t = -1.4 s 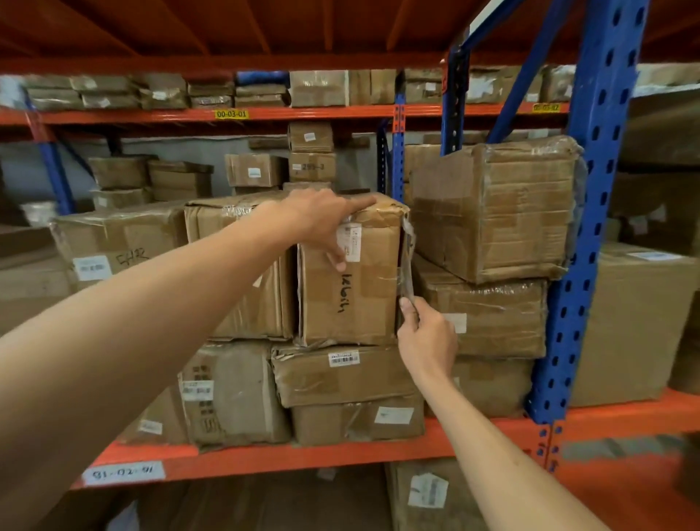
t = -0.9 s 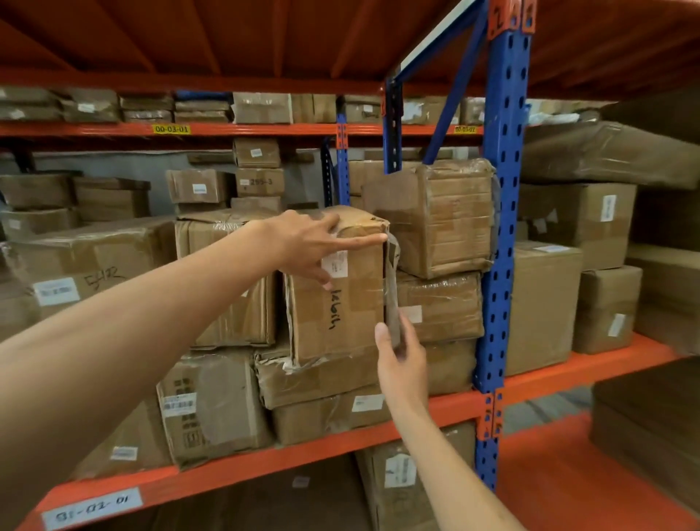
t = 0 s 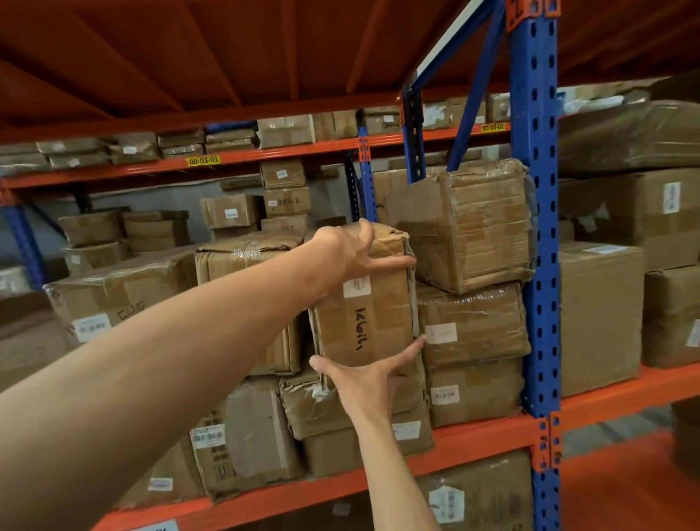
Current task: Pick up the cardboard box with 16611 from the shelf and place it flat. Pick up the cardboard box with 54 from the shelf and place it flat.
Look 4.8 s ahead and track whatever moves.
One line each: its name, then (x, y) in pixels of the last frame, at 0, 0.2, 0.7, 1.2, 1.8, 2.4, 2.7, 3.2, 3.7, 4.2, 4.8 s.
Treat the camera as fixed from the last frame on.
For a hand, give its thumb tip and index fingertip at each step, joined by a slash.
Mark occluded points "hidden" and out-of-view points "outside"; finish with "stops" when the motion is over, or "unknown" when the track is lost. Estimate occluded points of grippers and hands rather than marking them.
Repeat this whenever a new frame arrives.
cardboard box marked 16611: (363, 304) (366, 297) (355, 284) (341, 329) (362, 310) (383, 304) stops
cardboard box marked 54: (468, 228) (468, 228) (468, 228) (468, 228) (468, 228) (468, 228) (469, 230) (446, 232) (449, 235) (449, 214) (464, 248)
left hand: (315, 302)/(415, 250) (326, 296)/(413, 248) (317, 332)/(337, 208) (332, 392)/(301, 299) (312, 331)/(302, 282) (422, 237)/(413, 185) (477, 221)/(469, 151) (445, 229)/(432, 182) (464, 230)/(452, 170) (458, 229)/(411, 213) (461, 275)/(422, 256)
right hand: (312, 360)/(425, 333) (323, 359)/(419, 330) (372, 361)/(422, 245) (391, 385)/(376, 283) (395, 338)/(378, 273) (522, 262)/(561, 233) (514, 269)/(560, 255) (472, 262)/(504, 253) (479, 249)/(487, 255) (486, 197)/(493, 168) (501, 221)/(506, 191)

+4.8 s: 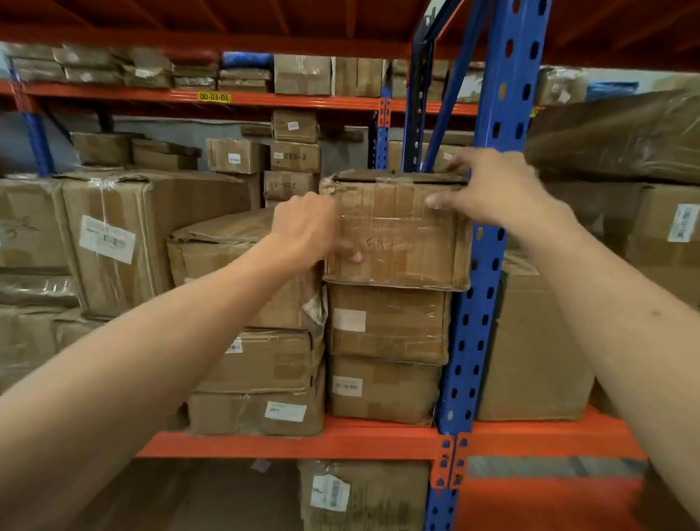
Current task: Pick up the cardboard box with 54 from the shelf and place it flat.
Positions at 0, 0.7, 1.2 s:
left hand: (363, 260)/(324, 229) (359, 283)/(363, 186) (373, 275)/(368, 191)
right hand: (422, 204)/(444, 171) (402, 247)/(411, 206) (406, 260)/(416, 217)

